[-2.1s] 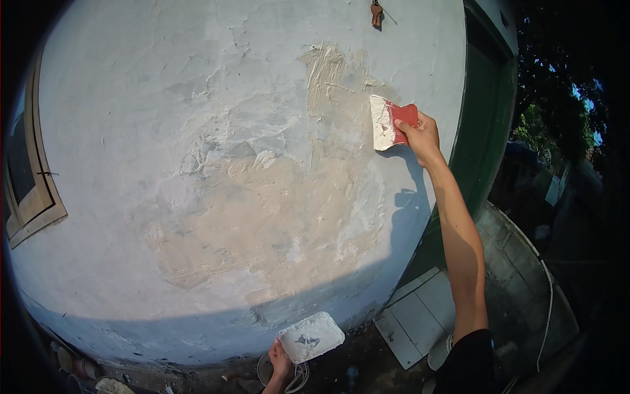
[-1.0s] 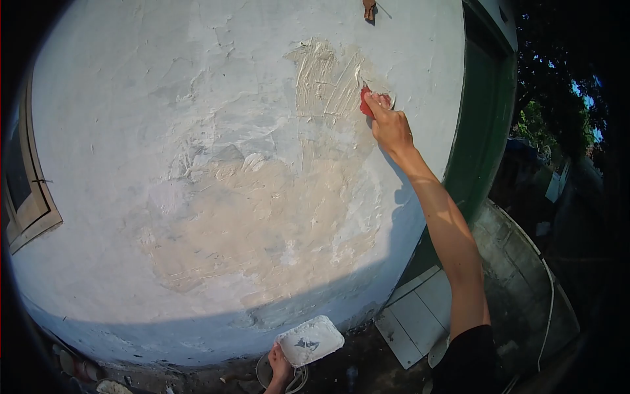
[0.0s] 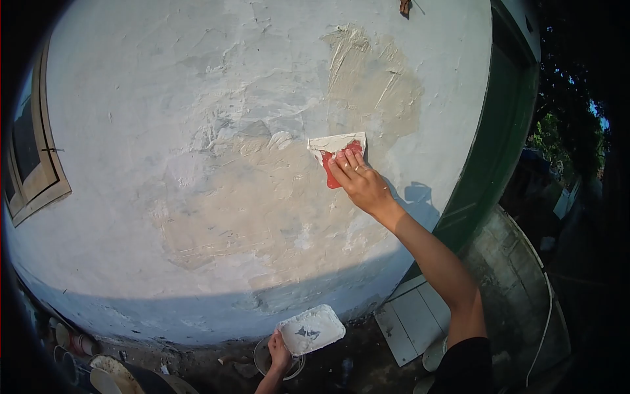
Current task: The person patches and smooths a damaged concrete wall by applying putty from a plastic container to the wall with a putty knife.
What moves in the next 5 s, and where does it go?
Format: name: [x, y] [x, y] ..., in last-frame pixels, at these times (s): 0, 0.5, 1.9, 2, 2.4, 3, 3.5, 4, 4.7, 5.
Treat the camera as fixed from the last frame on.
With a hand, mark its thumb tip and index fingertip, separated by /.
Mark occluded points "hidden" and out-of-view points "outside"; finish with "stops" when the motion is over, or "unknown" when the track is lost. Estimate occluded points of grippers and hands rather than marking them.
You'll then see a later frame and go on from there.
red putty knife: [337, 154] [394, 91] [378, 249] [377, 280] [376, 299] [365, 307] [348, 317] [341, 323] stops
white plastic putty container: [311, 330] [308, 334] [332, 322] [340, 320] [359, 323] [364, 322] [361, 329] [349, 328] stops
left hand: [275, 331]/[289, 331] [272, 334]/[286, 334] [298, 323]/[309, 321] [307, 322]/[316, 318] [329, 324]/[337, 321] [338, 322]/[341, 316] [333, 325]/[340, 320] [319, 326]/[327, 320] stops
right hand: [345, 175]/[333, 161] [405, 110]/[394, 91] [385, 253]/[383, 248] [383, 282]/[382, 280] [387, 303]/[385, 299] [376, 305]/[365, 305] [361, 314]/[350, 318] [352, 320]/[340, 325] [351, 322]/[346, 320] [354, 325]/[350, 323]

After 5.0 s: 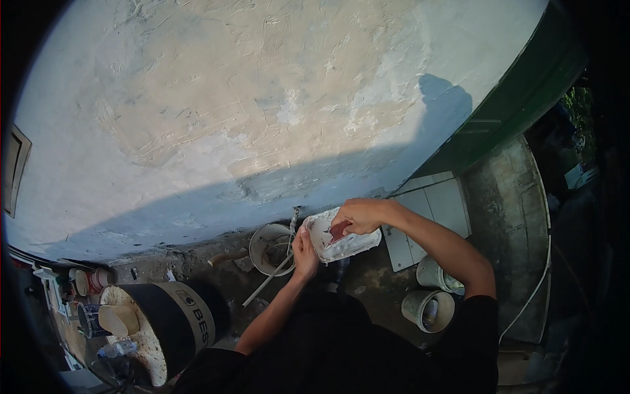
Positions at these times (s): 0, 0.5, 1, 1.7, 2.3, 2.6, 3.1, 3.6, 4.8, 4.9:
red putty knife: [338, 231] [345, 228] [348, 236] [356, 230] [366, 206] [383, 201] [380, 186] [388, 190] [391, 178] [403, 155]
white plastic putty container: [342, 234] [346, 236] [348, 240] [342, 235] [357, 224] [370, 217] [381, 215] [375, 207] [363, 210] [361, 209]
left hand: [303, 228]/[318, 224] [306, 228]/[322, 227] [309, 229]/[325, 228] [301, 223]/[317, 222] [317, 211]/[333, 211] [332, 206]/[347, 206] [348, 201]/[357, 199] [340, 198]/[349, 195] [323, 200]/[337, 198] [320, 202]/[334, 201]
right hand: [348, 235]/[343, 230] [353, 232]/[346, 231] [350, 240]/[346, 237] [354, 231]/[347, 228] [374, 204]/[371, 200] [388, 200]/[384, 195] [389, 185]/[385, 178] [396, 187]/[395, 182] [403, 178]/[398, 168] [414, 157]/[410, 147]

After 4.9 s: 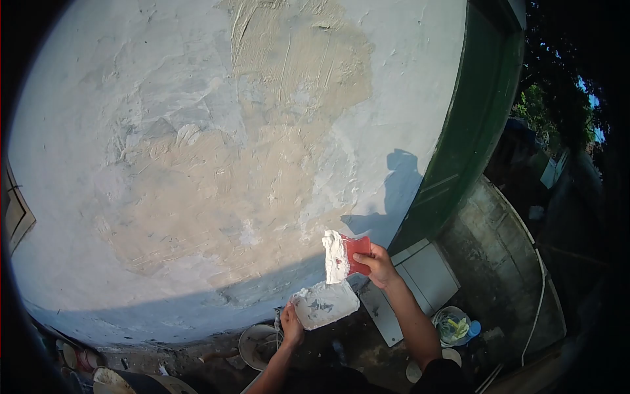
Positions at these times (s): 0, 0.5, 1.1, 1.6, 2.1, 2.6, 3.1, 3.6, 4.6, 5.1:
red putty knife: [345, 256] [335, 23] [328, 83] [338, 67] [341, 133] [330, 22] [316, 137] [374, 15] [377, 44] [348, 117]
white plastic putty container: [326, 303] [319, 306] [315, 305] [306, 308] [307, 311] [303, 310] [308, 311] [307, 312] [311, 309] [312, 309]
left hand: [289, 304]/[301, 301] [283, 307]/[295, 304] [278, 307]/[291, 305] [270, 311]/[284, 310] [269, 311]/[284, 311] [266, 313]/[280, 311] [270, 312]/[285, 312] [269, 313]/[283, 313] [274, 311]/[288, 311] [274, 310]/[288, 310]
right hand: [355, 256]/[352, 247] [367, 48]/[352, 28] [352, 100]/[341, 80] [336, 89]/[331, 69] [358, 153]/[347, 133] [352, 40]/[333, 28] [325, 164]/[313, 149] [400, 44]/[384, 23] [394, 61]/[378, 47] [366, 133]/[353, 117]

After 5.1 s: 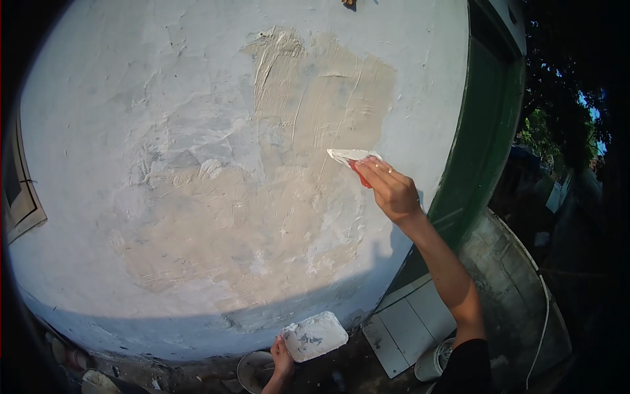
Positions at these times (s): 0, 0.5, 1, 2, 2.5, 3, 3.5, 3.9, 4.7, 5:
red putty knife: [356, 163] [324, 164] [353, 190] [339, 202] [369, 200] [408, 127] [373, 173] [356, 205] [403, 145] [340, 212]
white plastic putty container: [315, 337] [312, 338] [310, 341] [308, 341] [308, 340] [302, 338] [306, 329] [310, 331] [304, 340] [307, 340]
left hand: [278, 336]/[292, 337] [276, 338]/[289, 337] [274, 341]/[287, 339] [271, 342]/[285, 341] [272, 339]/[285, 337] [265, 338]/[279, 338] [270, 328]/[284, 329] [275, 330]/[288, 330] [267, 341]/[282, 341] [270, 340]/[283, 339]
right hand: [372, 177]/[361, 163] [330, 190]/[320, 174] [363, 207]/[355, 189] [346, 202]/[345, 196] [373, 214]/[376, 204] [408, 152]/[414, 136] [368, 195]/[369, 173] [354, 225]/[351, 205] [413, 158]/[410, 145] [343, 228]/[337, 211]

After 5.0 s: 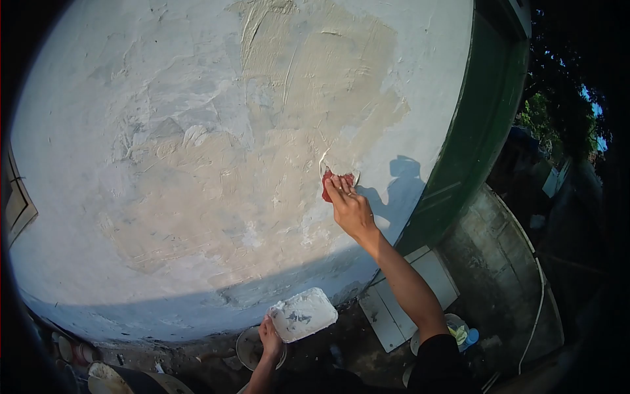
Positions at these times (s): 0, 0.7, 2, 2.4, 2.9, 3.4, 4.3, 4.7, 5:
red putty knife: [336, 179] [328, 156] [299, 167] [270, 63] [272, 51] [292, 210] [312, 234] [333, 213] [356, 127]
white plastic putty container: [303, 315] [302, 319] [291, 319] [291, 320] [289, 321] [287, 322] [285, 324] [288, 323] [297, 320]
left hand: [266, 317]/[279, 314] [266, 321]/[279, 318] [255, 322]/[268, 320] [254, 322]/[268, 320] [251, 322]/[265, 321] [251, 324]/[265, 322] [248, 326]/[263, 324] [252, 325]/[266, 324] [260, 321]/[274, 320]
right hand: [340, 197]/[333, 178] [328, 181]/[321, 164] [311, 187]/[299, 173] [270, 94]/[260, 74] [292, 72]/[276, 51] [291, 234]/[284, 222] [312, 253]/[305, 241] [344, 228]/[334, 216] [362, 152]/[350, 135]

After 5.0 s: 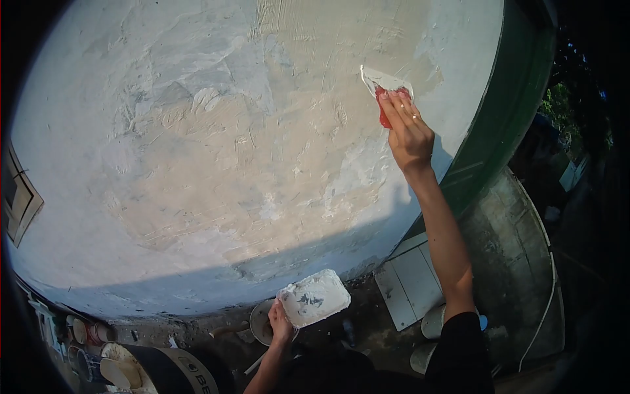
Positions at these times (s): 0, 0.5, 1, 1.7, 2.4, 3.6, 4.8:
red putty knife: [389, 93] [351, 225] [375, 276] [337, 290] [330, 293] [336, 303] [369, 189]
white plastic putty container: [314, 298] [315, 296] [331, 298] [337, 303] [341, 306] [345, 306] [336, 277]
left hand: [276, 299]/[291, 298] [275, 297]/[289, 293] [297, 300]/[301, 289] [305, 301]/[310, 290] [309, 301]/[315, 290] [311, 299]/[320, 293] [298, 275]/[313, 275]
right hand: [395, 121]/[382, 100] [359, 236]/[352, 227] [380, 281]/[381, 277] [355, 294]/[350, 288] [348, 294]/[333, 293] [350, 305]/[342, 304] [379, 190]/[377, 184]

